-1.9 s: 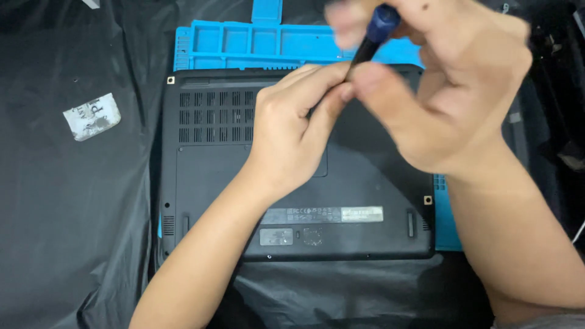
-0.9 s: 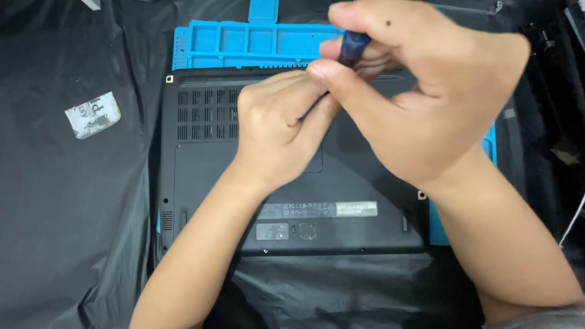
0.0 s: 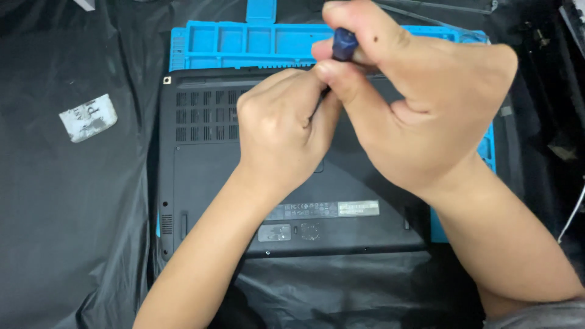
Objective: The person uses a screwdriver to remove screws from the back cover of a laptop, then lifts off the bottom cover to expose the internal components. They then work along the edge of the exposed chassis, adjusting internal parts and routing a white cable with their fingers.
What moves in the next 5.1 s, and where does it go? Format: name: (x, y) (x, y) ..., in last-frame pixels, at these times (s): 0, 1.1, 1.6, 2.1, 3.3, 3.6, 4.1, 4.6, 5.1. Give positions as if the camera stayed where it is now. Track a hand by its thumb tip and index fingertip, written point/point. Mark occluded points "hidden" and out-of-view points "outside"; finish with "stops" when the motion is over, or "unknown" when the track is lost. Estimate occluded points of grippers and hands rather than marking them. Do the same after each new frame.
dark blue-handled screwdriver: (336, 59) hidden (436, 74) (401, 84) (319, 152) (354, 124) (368, 112) (556, 47) (517, 80)
small blue magnetizer ring: hidden (257, 170) (255, 168) (262, 165) (245, 161) (249, 146) (280, 113) (308, 80) (335, 49)
left hand: (339, 81)/(330, 84) (258, 184)/(262, 168) (241, 176)/(250, 161) (247, 177)/(247, 169) (236, 177)/(225, 158) (232, 159)/(233, 143) (267, 119)/(266, 111) (365, 62)/(363, 53) (144, 165)/(120, 152)
right hand: (348, 76)/(343, 23) (412, 18)/(402, 6) (342, 96)/(343, 57) (316, 114)/(312, 93) (263, 182)/(254, 163) (282, 168)/(266, 125) (302, 141)/(281, 109) (429, 46)/outside (387, 73)/(425, 25)

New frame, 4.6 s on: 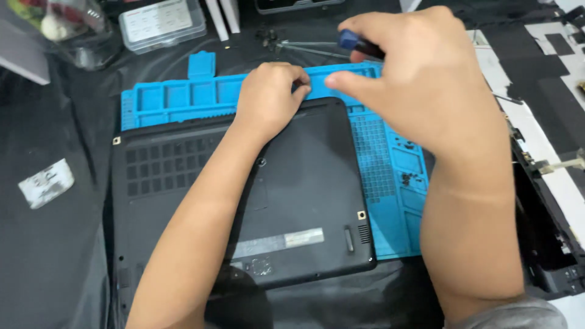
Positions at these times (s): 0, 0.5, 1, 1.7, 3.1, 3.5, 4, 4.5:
dark blue-handled screwdriver: (430, 71) (416, 102) (347, 113) (369, 157) (16, 160) outside (147, 267) (176, 267)
black laptop base: (242, 203) (242, 203) (245, 194) (255, 219) (30, 294) outside outside outside
small blue magnetizer ring: (249, 123) (264, 103) stops
left hand: (308, 92)/(306, 84) (107, 204)/(85, 194) (123, 228)/(110, 204) (133, 229)/(130, 213) outside outside outside outside
right hand: (335, 79)/(354, 28) (315, 101)/(341, 59) (327, 136)/(356, 74) (345, 158)/(338, 93) (4, 188)/(22, 160) outside (227, 258)/(197, 257) (268, 254)/(228, 249)

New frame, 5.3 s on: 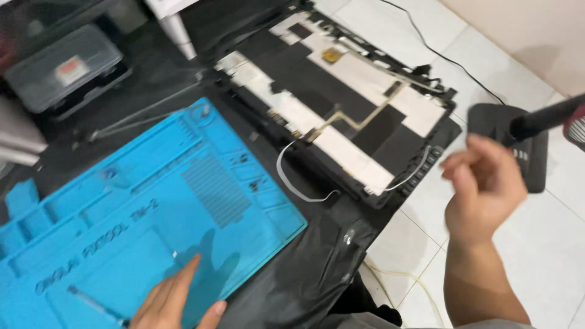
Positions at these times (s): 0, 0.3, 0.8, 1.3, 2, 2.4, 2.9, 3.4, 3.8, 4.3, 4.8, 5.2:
dark blue-handled screwdriver: (114, 316) (114, 316) (114, 316) (114, 316) (114, 316) hidden hidden hidden hidden hidden hidden (204, 234)
foil-lined laptop screen lid with cables: (334, 102) (334, 102) (345, 121) (332, 150) (321, 170) (330, 164) (328, 172) (193, 227) (69, 315) outside outside outside
left hand: (217, 300)/(191, 259) (236, 162)/(240, 157) (278, 134)/(275, 155) (271, 191)/(271, 209) (266, 201)/(262, 179) (272, 197)/(271, 182) (267, 216)/(261, 193) unknown
right hand: (459, 163)/(467, 148) (454, 160)/(466, 137) (427, 168)/(447, 140) (454, 191)/(476, 157) (432, 221)/(445, 203) (448, 127)/(465, 99) (485, 128)/(485, 131) (351, 143)/(351, 138) (197, 177)/(175, 161) (205, 298)/(189, 286) outside/(135, 319) (235, 244)/(252, 241)

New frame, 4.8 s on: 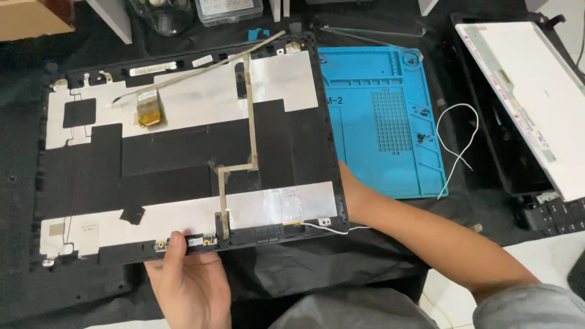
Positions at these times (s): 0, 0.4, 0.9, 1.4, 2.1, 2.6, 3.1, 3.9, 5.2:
dark blue-handled screwdriver: hidden (399, 155) (415, 161) (399, 162) (420, 145) stops
foil-lined laptop screen lid with cables: (190, 151) (256, 156) (287, 172) (289, 170) (299, 172) (299, 171) (293, 169) (299, 168) (309, 180)
left hand: (174, 235)/(162, 216) (259, 224)/(241, 206) (289, 233)/(270, 209) (253, 289)/(272, 255) (251, 140)/(249, 129) (239, 133)/(238, 131) (243, 138)/(243, 128) (248, 133)/(247, 133) (242, 128)/(241, 119)
right hand: (300, 201)/(295, 185) (401, 183)/(410, 190) (419, 193)/(427, 199) (405, 191)/(419, 203) (360, 147)/(358, 129) (354, 106)/(345, 94) (350, 107)/(351, 104) (305, 112)/(299, 97) (258, 120)/(255, 116)

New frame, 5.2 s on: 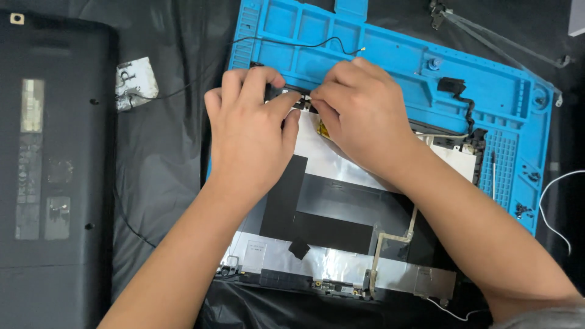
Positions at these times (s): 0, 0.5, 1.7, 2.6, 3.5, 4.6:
right hand: (317, 106)/(316, 100) (317, 106)/(315, 98) (322, 100)/(322, 95) (315, 103)/(315, 100) (317, 96)/(316, 91) (366, 61)/(359, 53)

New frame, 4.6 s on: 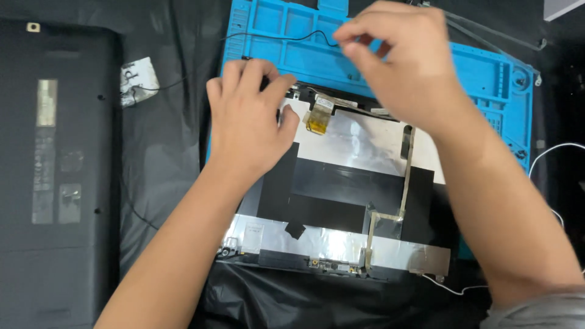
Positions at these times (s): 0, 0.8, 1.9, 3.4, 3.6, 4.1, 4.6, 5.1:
left hand: (287, 109)/(291, 84) (295, 122)/(297, 85) (294, 119)/(299, 90) (293, 118)/(301, 87) (291, 117)/(300, 86) (295, 100)/(304, 65) (295, 100)/(307, 64) (288, 109)/(299, 71)
right hand: (346, 51)/(339, 44) (337, 100)/(336, 98) (342, 97)/(334, 92) (370, 104)/(368, 100) (369, 102)/(365, 100) (371, 90)/(363, 83) (366, 88)/(366, 86) (365, 83)/(361, 88)

